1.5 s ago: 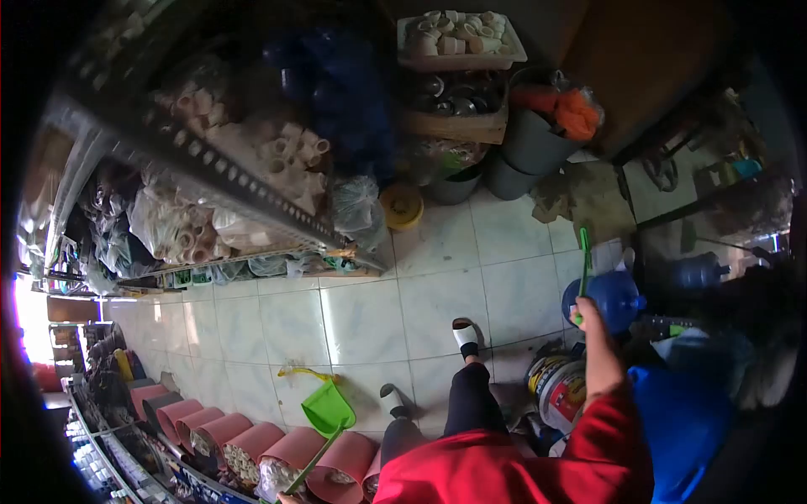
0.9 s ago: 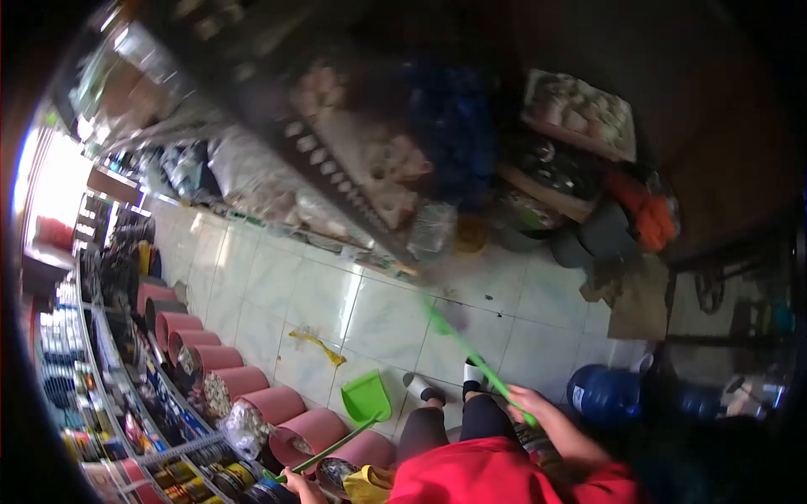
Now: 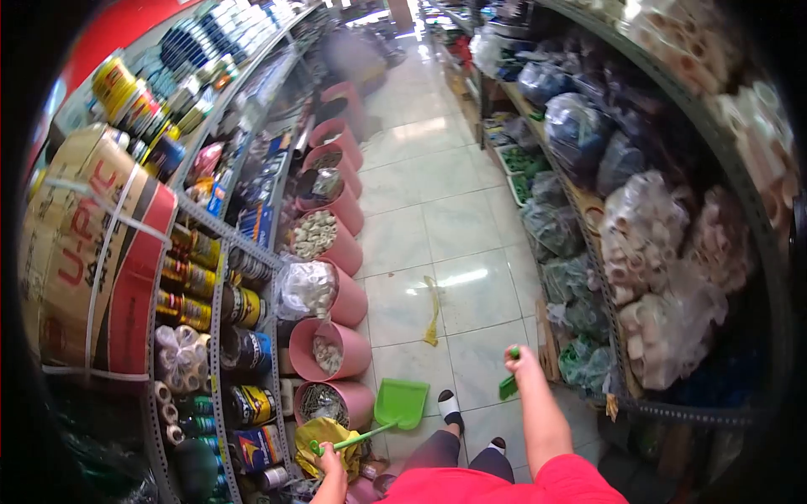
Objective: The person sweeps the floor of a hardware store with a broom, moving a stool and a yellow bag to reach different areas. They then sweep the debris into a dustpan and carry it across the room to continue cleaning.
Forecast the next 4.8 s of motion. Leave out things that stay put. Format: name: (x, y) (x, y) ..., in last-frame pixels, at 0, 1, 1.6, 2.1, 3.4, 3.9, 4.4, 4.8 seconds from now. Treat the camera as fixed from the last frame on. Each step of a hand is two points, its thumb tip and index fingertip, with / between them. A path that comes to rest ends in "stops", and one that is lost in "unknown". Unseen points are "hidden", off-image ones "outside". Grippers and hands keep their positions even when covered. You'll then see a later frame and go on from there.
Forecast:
green broom: (511, 378) (463, 451) (445, 478) (407, 494) (420, 441) (401, 484) (392, 472) (394, 499)
green long-handled dustpan: (396, 413) (411, 476) outside outside stops
small pink wastebasket: hidden (399, 495) (399, 495) (399, 495) (402, 490) outside stops
left hand: (328, 443)/(326, 444) outside outside outside (431, 499)/(437, 496) (496, 499)/(498, 495) (494, 503)/(499, 499) outside
right hand: (514, 346)/(514, 346) (480, 430)/(479, 432) (456, 456)/(460, 458) (434, 479)/(437, 479) (486, 447)/(481, 435) (435, 477)/(440, 472) (399, 443)/(400, 453) (402, 482)/(406, 481)

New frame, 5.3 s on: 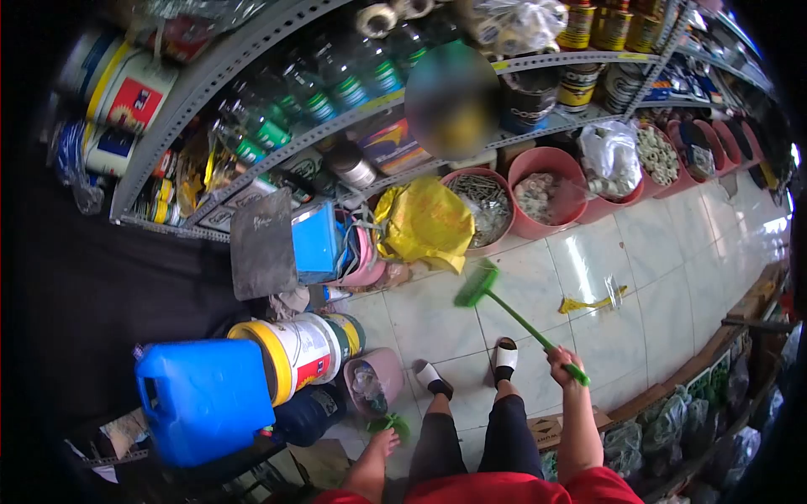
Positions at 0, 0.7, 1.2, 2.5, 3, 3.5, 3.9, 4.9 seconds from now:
green broom: (520, 320) (596, 326) (532, 323) (528, 362) (523, 378) (514, 381) (520, 373) (520, 374)
yellow sack with red print: (426, 223) (426, 223) (426, 223) (442, 260) (381, 360) (349, 363) (361, 324) (377, 317)
left hand: (392, 429)/(394, 430) (430, 400)/(426, 400) (439, 399)/(435, 397) (440, 311)/(437, 311) (363, 388)/(356, 386) (323, 387)/(316, 383) (343, 332)/(326, 323) (372, 307)/(370, 307)
right hand: (561, 345)/(558, 347) (606, 364)/(607, 367) (565, 340)/(569, 344) (548, 437)/(548, 430) (552, 428)/(554, 416) (542, 427)/(543, 418) (552, 422)/(550, 418) (534, 447)/(534, 444)

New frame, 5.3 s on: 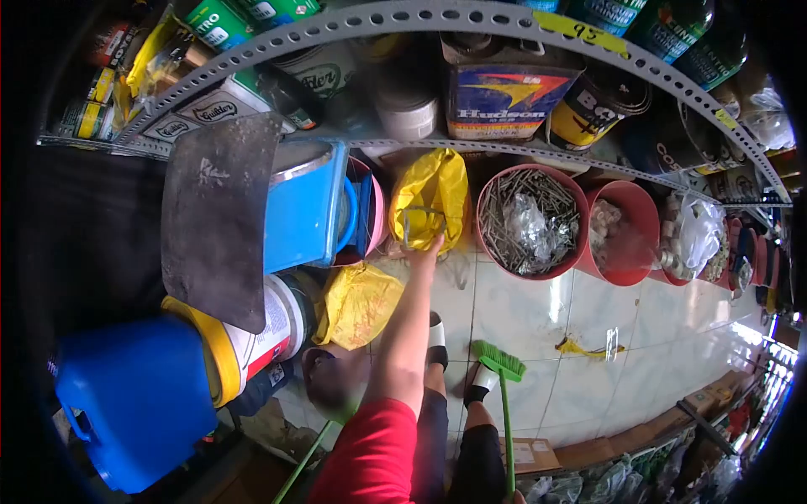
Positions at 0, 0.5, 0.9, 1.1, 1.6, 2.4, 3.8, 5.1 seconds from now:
green broom: (507, 422) (509, 420) (519, 431) (524, 444) outside outside stops
gray plastic strap: (416, 233) (427, 328) (393, 417) (398, 459) outside hidden hidden hidden
left hand: (436, 241)/(422, 240) (392, 368)/(380, 371) (398, 429)/(387, 432) (396, 441)/(389, 438) outside outside outside unknown
right hand: (510, 499)/(510, 496) (514, 497)/(510, 499) outside/(522, 503) outside/(525, 503) outside/(444, 500) unknown

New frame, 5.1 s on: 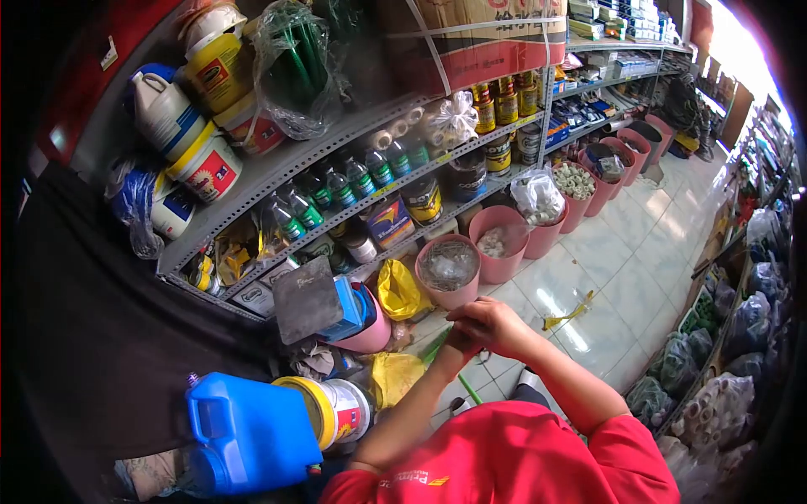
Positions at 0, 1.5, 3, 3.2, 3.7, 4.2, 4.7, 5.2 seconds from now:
green broom: (467, 384) (467, 384) (461, 353) (459, 364) (465, 369) (467, 370) (440, 349) (513, 328)
gray plastic strap: (472, 333) (440, 327) (495, 215) (490, 221) hidden hidden hidden hidden
left hand: (486, 331)/(480, 308) (446, 327)/(453, 321) (482, 358)/(466, 357) (495, 380)/(484, 384) (498, 377)/(499, 384) (484, 383)/(487, 387) (437, 383)/(440, 388) (420, 401)/(420, 406)
right hand: (464, 325)/(458, 316) (450, 345)/(448, 319) (500, 219)/(503, 207) (493, 227)/(496, 214) (499, 189)/(499, 179) (521, 327)/(521, 314) (455, 358)/(451, 361) (542, 339)/(542, 344)

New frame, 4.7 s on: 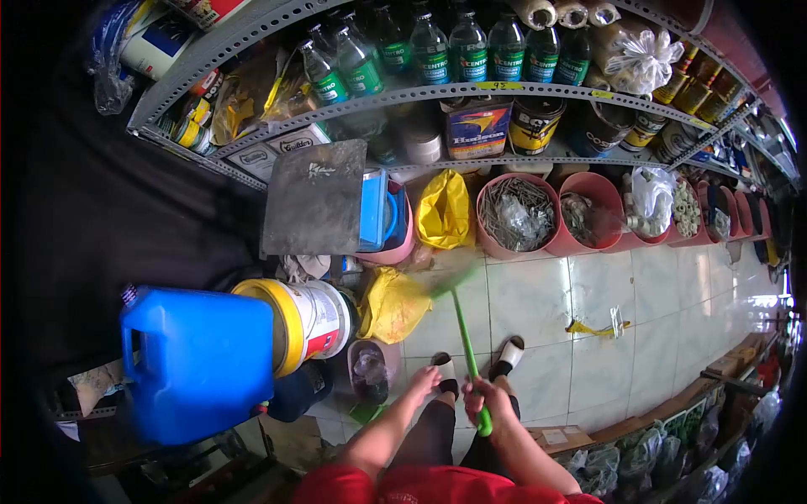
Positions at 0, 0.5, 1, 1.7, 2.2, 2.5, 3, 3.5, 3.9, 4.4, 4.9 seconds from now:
green broom: (465, 340) (559, 357) (538, 360) (527, 377) (535, 383) (530, 379) (525, 378) (527, 379) (533, 379) (518, 343) (517, 353)
bright yellow sack: (443, 209) (443, 209) (442, 212) (467, 316) (376, 311) (385, 304) (425, 304) (273, 303) (182, 210) (245, 231) (245, 231)
left hand: (439, 368)/(439, 372) (409, 358)/(406, 361) (430, 240)/(425, 250) (439, 342)/(438, 345) (375, 351)/(377, 350) (385, 334)/(381, 332) (410, 349)/(410, 349) (240, 377)/(244, 365) (188, 280)/(194, 277) (428, 279)/(430, 286) (442, 229)/(449, 239)
right hand: (481, 376)/(474, 379) (581, 401)/(578, 409) (540, 448)/(546, 437) (533, 443)/(538, 433) (547, 449)/(551, 436) (541, 449)/(544, 437) (535, 440)/(538, 426) (542, 442)/(548, 428) (551, 440)/(555, 426) (535, 425)/(543, 407) (496, 429)/(510, 418)

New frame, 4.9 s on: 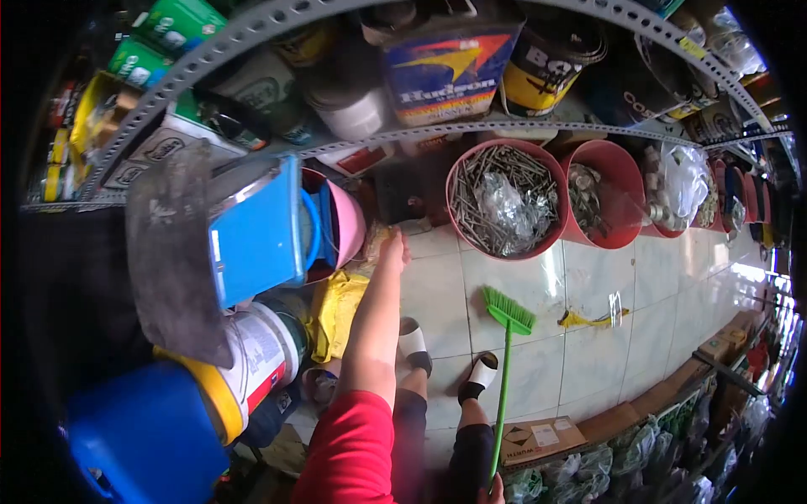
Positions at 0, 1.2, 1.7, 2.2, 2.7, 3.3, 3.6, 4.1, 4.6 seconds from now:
green broom: (504, 378) (505, 375) (448, 337) (428, 307) (427, 293) (430, 300) (424, 309) (455, 331) (459, 339)
small black-topped container: (406, 199) (452, 341) (454, 357) stops
left hand: (397, 226)/(407, 239) (448, 364)/(451, 371) (431, 440)/(413, 426) (416, 442)/(400, 431) (417, 442)/(403, 430) (413, 441)/(403, 434) (413, 441)/(404, 434) (416, 438)/(407, 430) (423, 440)/(415, 434)
right hand: (482, 489)/(498, 475) (503, 492)/(517, 474) (494, 483)/(503, 457) (456, 399)/(465, 373) (440, 337)/(447, 308) (457, 364)/(465, 332) (450, 374)/(453, 344) (522, 417)/(512, 383) (521, 421)/(513, 392)

